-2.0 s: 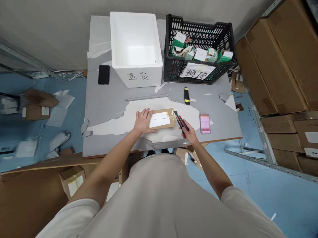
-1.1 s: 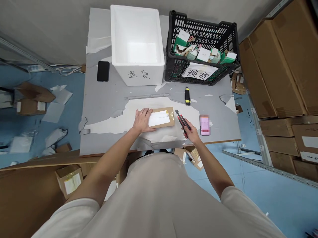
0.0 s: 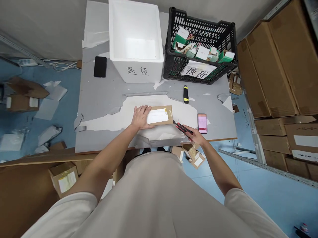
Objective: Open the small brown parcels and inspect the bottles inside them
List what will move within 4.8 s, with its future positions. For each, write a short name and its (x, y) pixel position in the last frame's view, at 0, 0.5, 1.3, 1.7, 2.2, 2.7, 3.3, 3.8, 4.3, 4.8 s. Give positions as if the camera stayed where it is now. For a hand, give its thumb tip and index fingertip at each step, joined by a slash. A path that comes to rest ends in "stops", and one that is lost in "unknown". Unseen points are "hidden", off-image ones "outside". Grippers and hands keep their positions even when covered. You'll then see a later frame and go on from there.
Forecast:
red and black utility knife: (184, 130) (185, 121) (174, 124) stops
left hand: (154, 127)/(152, 107) (155, 123)/(153, 110) (149, 127)/(153, 123) (148, 128)/(153, 124) (146, 127)/(149, 119) (142, 127)/(141, 109) (147, 122)/(149, 119) (149, 126)/(143, 112) (145, 123)/(141, 109) (153, 122)/(151, 113)
right hand: (186, 133)/(183, 126) (186, 127)/(187, 121) (167, 117)/(167, 108) (162, 111)/(158, 108) (161, 97)/(165, 97) (161, 126)/(160, 123) (164, 122)/(161, 121) (168, 121)/(170, 112) (167, 121)/(166, 111) (159, 123)/(154, 112)

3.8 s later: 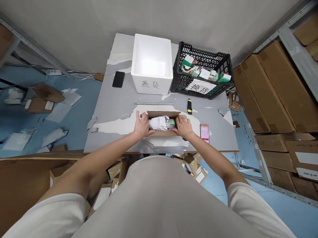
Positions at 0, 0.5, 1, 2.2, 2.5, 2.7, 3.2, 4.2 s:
small brown cardboard parcel: (163, 124) (163, 123) (163, 123) (163, 123) (163, 123) (160, 124) (163, 122) (160, 109)
crumpled white packing paper: (158, 123) (158, 123) (162, 124) (114, 126) (118, 126) (120, 126) stops
green and white product box: (170, 123) (170, 123) (170, 123) (170, 123) (170, 123) (170, 123) (161, 123) (184, 117)
left hand: (156, 130)/(152, 117) (153, 127)/(151, 114) (159, 128)/(158, 120) (117, 129)/(116, 126) unknown
right hand: (173, 127)/(176, 119) (172, 127)/(172, 118) (165, 129)/(161, 119) (124, 121)/(121, 119) (131, 119)/(129, 115) (161, 120)/(160, 119) (151, 129)/(149, 119) (183, 128)/(191, 116)

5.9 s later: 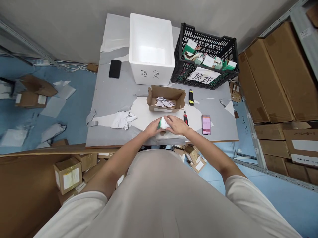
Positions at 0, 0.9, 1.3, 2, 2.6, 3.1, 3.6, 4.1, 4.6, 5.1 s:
green and white product box: (163, 124) (164, 124) (163, 124) (166, 123) (168, 123) (165, 124) (166, 123) (167, 123) (167, 113) (167, 113)
light green bottle: hidden hidden hidden hidden (167, 123) (171, 123) (176, 121) (184, 103) (172, 99) (178, 113)
left hand: (166, 130)/(164, 119) (165, 131)/(164, 123) (164, 131)/(164, 120) (167, 128)/(164, 112) (162, 124)/(162, 116) (166, 132)/(165, 117) (167, 132)/(166, 118) (169, 136)/(156, 115) (174, 120)/(167, 105) (172, 131)/(172, 117)
right hand: (166, 129)/(164, 117) (167, 133)/(163, 123) (170, 123)/(166, 120) (173, 126)/(169, 127) (170, 133)/(171, 125) (165, 130)/(167, 119) (176, 128)/(176, 113) (203, 117)/(208, 106) (178, 125)/(179, 116) (193, 92)/(188, 90)

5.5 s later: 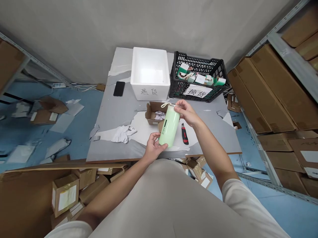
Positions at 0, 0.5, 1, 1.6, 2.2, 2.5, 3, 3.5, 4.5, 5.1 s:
green and white product box: (161, 126) hidden hidden hidden hidden hidden (164, 141) (165, 138) (164, 139) (164, 140)
light green bottle: (169, 126) (167, 129) (165, 131) (166, 129) (167, 130) (170, 125) (172, 128) (172, 135) (164, 138) (163, 139)
left hand: (167, 145)/(160, 135) (160, 143)/(161, 136) (153, 143)/(166, 144) (159, 144)/(158, 139) (153, 141)/(169, 144) (157, 146)/(161, 143) (165, 140)/(161, 131) (160, 139)/(161, 134) unknown
right hand: (175, 107)/(177, 106) (177, 112)/(178, 109) (177, 116)/(175, 109) (180, 114)/(176, 109) (174, 114)/(175, 110) (180, 111)/(182, 107) (185, 124)/(189, 120) (179, 139)/(181, 132) (168, 139)/(164, 138) (164, 143)/(166, 136)

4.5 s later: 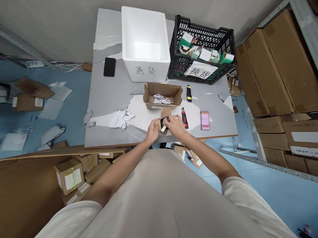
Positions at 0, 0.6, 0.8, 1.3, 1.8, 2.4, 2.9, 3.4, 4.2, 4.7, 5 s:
green and white product box: (164, 124) (164, 124) (165, 123) (167, 123) (167, 121) (164, 125) (163, 126) (222, 65) (199, 46) stops
right hand: (169, 124)/(165, 123) (165, 127)/(166, 120) (164, 127)/(165, 119) (170, 131)/(169, 125) (169, 114)/(169, 107) (169, 131)/(166, 127) (167, 132)/(163, 127) (237, 73)/(243, 61) (195, 48)/(199, 47) (208, 42)/(209, 41) (184, 104)/(183, 98)

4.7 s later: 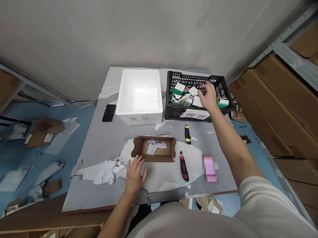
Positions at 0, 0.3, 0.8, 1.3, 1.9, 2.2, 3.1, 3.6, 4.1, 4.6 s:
small brown cardboard parcel: (154, 149) (154, 149) (152, 174) (155, 167) (153, 183) (152, 177) (152, 172) stops
red and black utility knife: (184, 167) (184, 167) (184, 167) (184, 167) (184, 167) (184, 167) (183, 165) (146, 174) (150, 171) (182, 170)
left hand: (144, 169)/(144, 161) (139, 166)/(131, 153) (136, 180)/(135, 169) unknown
right hand: (198, 95)/(199, 93) (180, 155)/(178, 147) (172, 178)/(170, 170) (174, 187)/(173, 177) (175, 179)/(176, 181) (173, 172)/(175, 174) (184, 172)/(187, 164) (157, 174)/(145, 170) (163, 172)/(150, 170) (196, 173)/(181, 168)

